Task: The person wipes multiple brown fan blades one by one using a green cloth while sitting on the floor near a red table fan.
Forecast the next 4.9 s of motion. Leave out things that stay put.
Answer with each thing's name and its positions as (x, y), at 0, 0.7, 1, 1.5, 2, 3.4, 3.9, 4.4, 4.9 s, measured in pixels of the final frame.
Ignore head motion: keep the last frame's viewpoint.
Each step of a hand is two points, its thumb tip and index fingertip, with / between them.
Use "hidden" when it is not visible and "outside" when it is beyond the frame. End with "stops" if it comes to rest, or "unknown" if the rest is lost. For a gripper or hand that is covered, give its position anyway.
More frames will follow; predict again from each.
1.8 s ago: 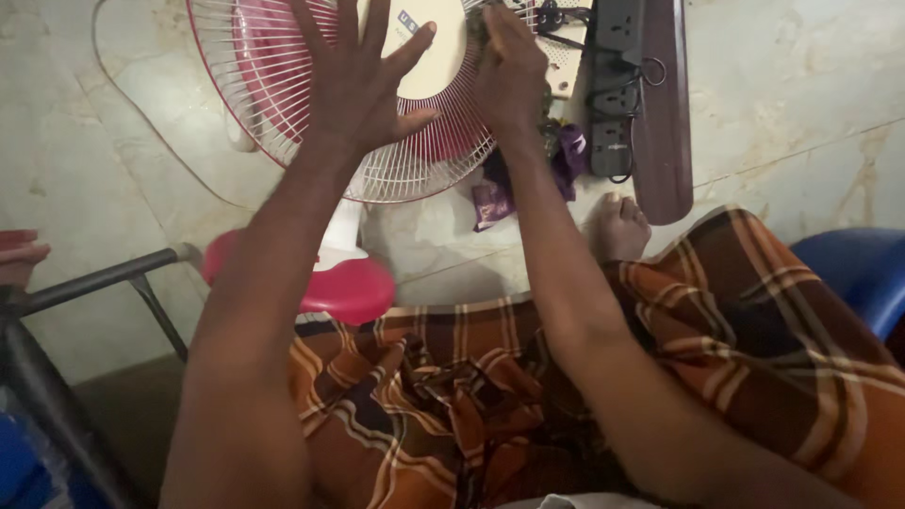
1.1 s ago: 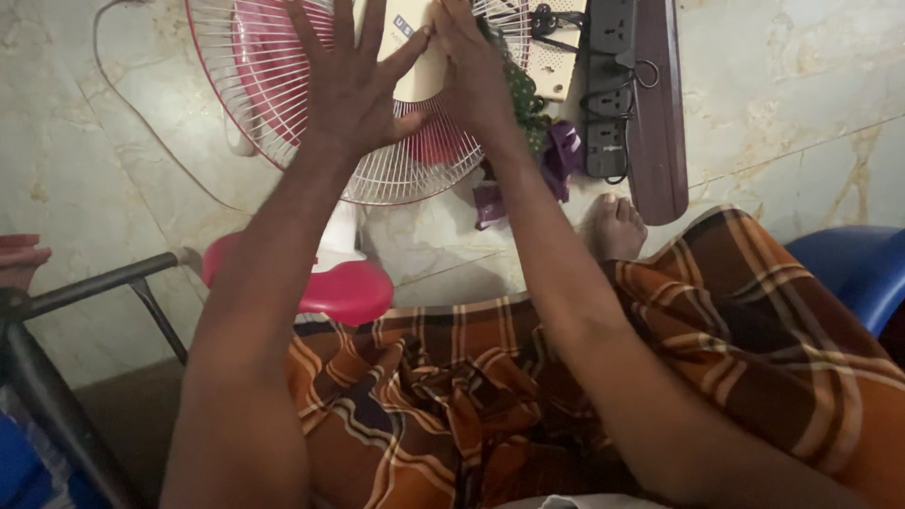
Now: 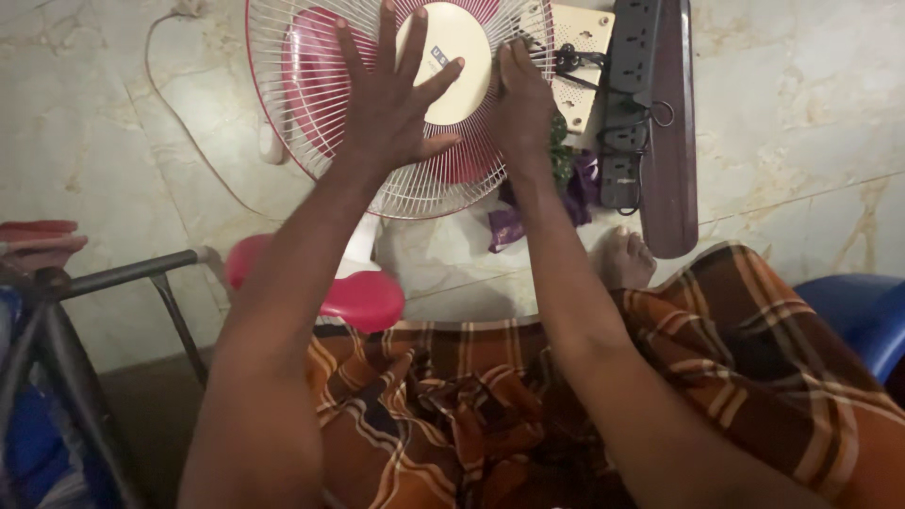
green and purple cloth: (559, 163) (550, 138) (525, 177) (543, 152) (551, 141) (582, 132) (527, 177) (515, 171) (522, 193)
left hand: (456, 147)/(459, 61) (447, 151)/(449, 75) (448, 159)/(453, 80) (450, 161)/(453, 79) (449, 160)/(452, 78) (462, 156)/(471, 77) (464, 150)/(465, 77) (477, 180)/(491, 109) (529, 147)/(535, 128)
right hand: (502, 80)/(506, 44) (491, 63)/(482, 36) (508, 16)/outside outside (544, 7)/outside (524, 87)/(535, 53) (530, 169)/(525, 148) (548, 145)/(536, 133) (550, 147)/(540, 137)

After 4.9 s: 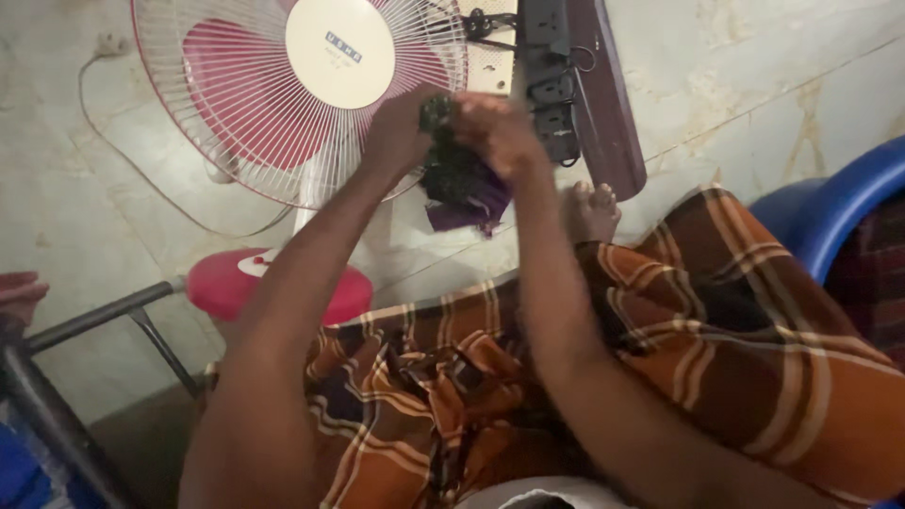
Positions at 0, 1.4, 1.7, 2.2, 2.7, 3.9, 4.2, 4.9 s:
green and purple cloth: (452, 167) (314, 323) outside outside outside outside outside (248, 499)
brown fan blade: (605, 78) (643, 15) (431, 25) (270, 173) (276, 194) (343, 189) (330, 165) (331, 130)
brown fan blade: hidden hidden hidden hidden hidden (323, 222) (433, 252) (333, 140)
left hand: (443, 117)/(444, 96) (421, 154)/(418, 128) (363, 148)/(357, 126) (277, 224)/(267, 207) (297, 258)/(251, 219) (331, 225)/(303, 198) (362, 215)/(339, 192) (387, 176)/(371, 176)
right hand: (470, 115)/(458, 107) (651, 101)/(661, 102) (483, 120)/(500, 128) (402, 210)/(413, 197) (369, 230)/(374, 189) (388, 272)/(379, 169) (414, 234)/(389, 148) (394, 215)/(404, 125)

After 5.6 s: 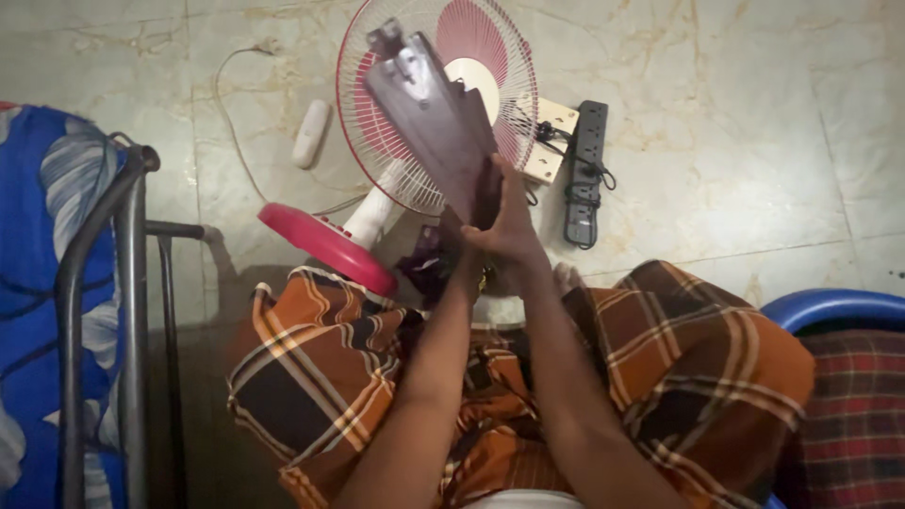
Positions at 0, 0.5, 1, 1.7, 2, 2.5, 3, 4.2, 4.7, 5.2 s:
green and purple cloth: (431, 262) (453, 261) (479, 356) (479, 356) (454, 316) (541, 175) (464, 200) (465, 185) (439, 184) (437, 158)
brown fan blade: (441, 134) (425, 130) (437, 119) (423, 133) (463, 170) (392, 188) (424, 156) (402, 144) (393, 162) (430, 206)
brown fan blade: (478, 127) (521, 191) (549, 221) stops
left hand: (477, 207)/(486, 195) (475, 217)/(514, 182) (422, 156)/(398, 153) (412, 110)/(434, 76) (452, 165)/(473, 124) (383, 166)/(395, 144) (425, 156)/(445, 133) (353, 143)/(440, 139) (354, 166)/(426, 156) (373, 176)/(426, 164)
right hand: (464, 228)/(498, 157) (467, 234)/(503, 155) (466, 226)/(520, 144) (541, 153)/(560, 51) (510, 198)/(491, 195) (589, 117)/(559, 104) (491, 154)/(458, 141) (431, 274)/(427, 220) (431, 274)/(422, 222) (423, 237)/(418, 190)

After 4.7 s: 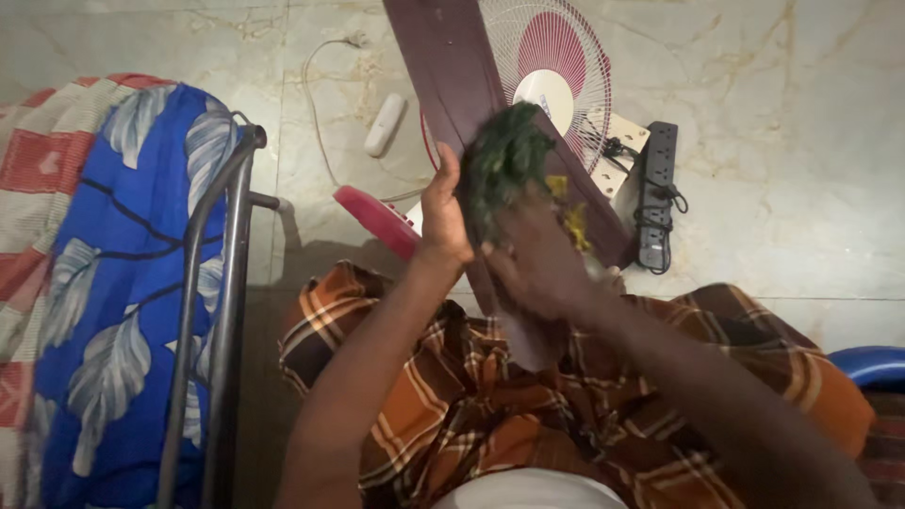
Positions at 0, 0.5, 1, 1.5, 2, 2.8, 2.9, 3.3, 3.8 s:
green and purple cloth: (512, 170) (516, 145) (502, 195) (611, 160) (514, 169) (488, 192) (480, 195) (510, 121) (433, 184)
brown fan blade: (471, 148) (496, 192) (461, 161) (481, 190) (496, 180) (492, 147) (496, 150) (516, 224) (425, 128)
left hand: (438, 147)/(500, 147) (452, 158)/(497, 154) (421, 131)/(456, 136) (448, 146)/(446, 131) (481, 159)/(488, 137) (461, 164)/(505, 156) (469, 172)/(504, 164) (470, 153)/(531, 139) (414, 128)/(407, 87)
right hand: (489, 250)/(487, 204) (488, 216)/(489, 176) (517, 283)/(481, 257) (652, 146)/(643, 117) (556, 206)/(554, 180) (502, 279)/(476, 223) (503, 267)/(478, 213) (526, 194)/(515, 144) (480, 243)/(460, 201)

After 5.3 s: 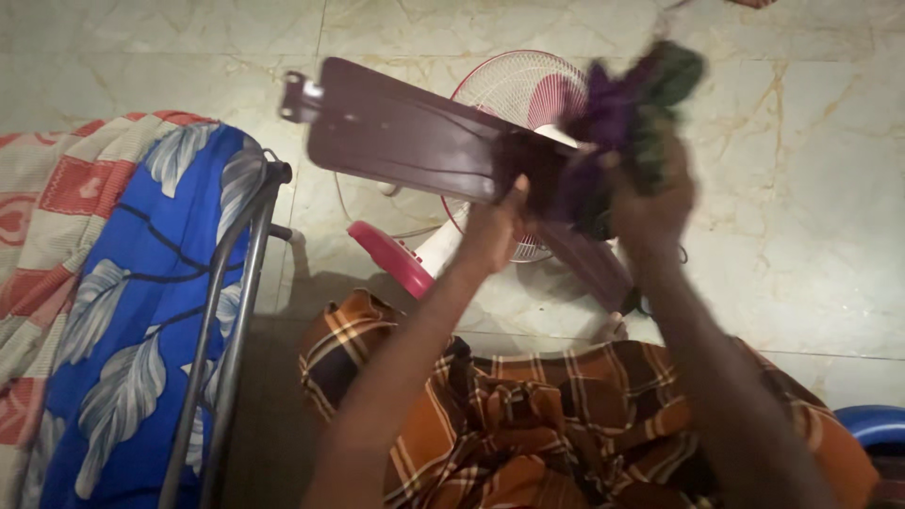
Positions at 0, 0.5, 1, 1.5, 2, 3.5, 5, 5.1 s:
green and purple cloth: (629, 127) (645, 154) (556, 141) (571, 149) (646, 219) (572, 172) (560, 175) (606, 174)
brown fan blade: (460, 148) (456, 160) (449, 163) (444, 168) (474, 170) (431, 164) (418, 167) (410, 167)
left hand: (512, 179)/(513, 161) (508, 190)/(530, 170) (505, 197)/(530, 175) (498, 193)/(515, 180) (518, 194)/(526, 197) (484, 195)/(497, 189) (458, 179)/(463, 165) (449, 178)/(473, 160)
right hand: (605, 161)/(641, 115) (608, 206)/(613, 169) (548, 227)/(563, 160) (570, 226)/(591, 182) (658, 210)/(652, 198) (552, 209)/(561, 160) (532, 216)/(525, 182) (543, 212)/(580, 169)

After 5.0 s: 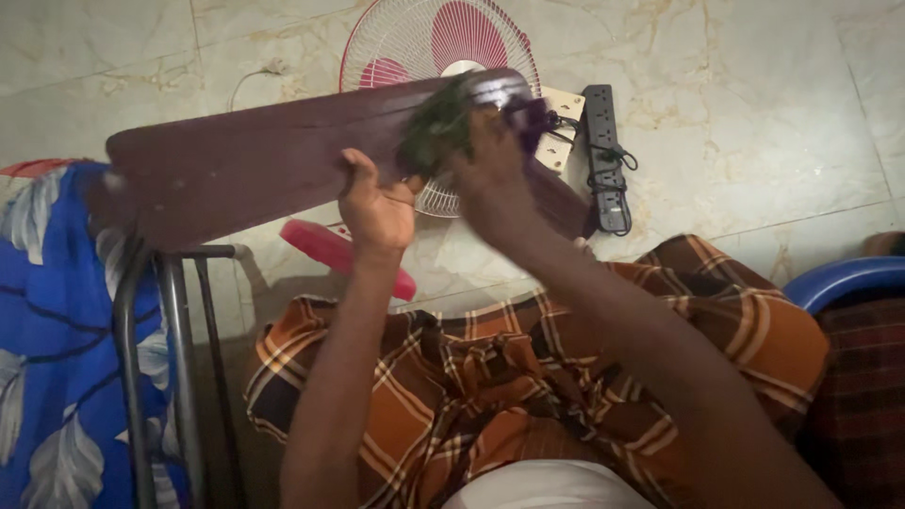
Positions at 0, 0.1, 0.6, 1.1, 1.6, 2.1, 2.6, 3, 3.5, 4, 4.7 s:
green and purple cloth: (460, 124) (507, 110) (453, 109) (564, 65) (522, 89) (428, 183) (485, 130) (493, 127) (477, 134) (525, 53) (383, 135)
brown fan blade: (311, 156) (297, 160) (307, 159) (306, 151) (302, 149) (287, 149) (288, 152) (299, 155) (308, 153) (296, 140) (319, 142)
left hand: (357, 157)/(362, 139) (342, 160)/(366, 133) (321, 156)/(342, 123) (316, 152)/(330, 118) (322, 150)/(341, 117) (313, 148)/(320, 120) (327, 143)/(332, 121) (329, 140)/(345, 121) (303, 137)/(319, 120) (327, 138)/(345, 119) (322, 137)/(369, 118)
right hand: (445, 176)/(424, 143) (455, 168)/(479, 112) (437, 180)/(428, 140) (545, 110)/(563, 49) (506, 155)/(526, 69) (474, 222)/(449, 180) (490, 146)/(505, 81) (476, 164)/(473, 122) (481, 144)/(491, 143) (558, 51)/(581, 23) (423, 206)/(394, 168)

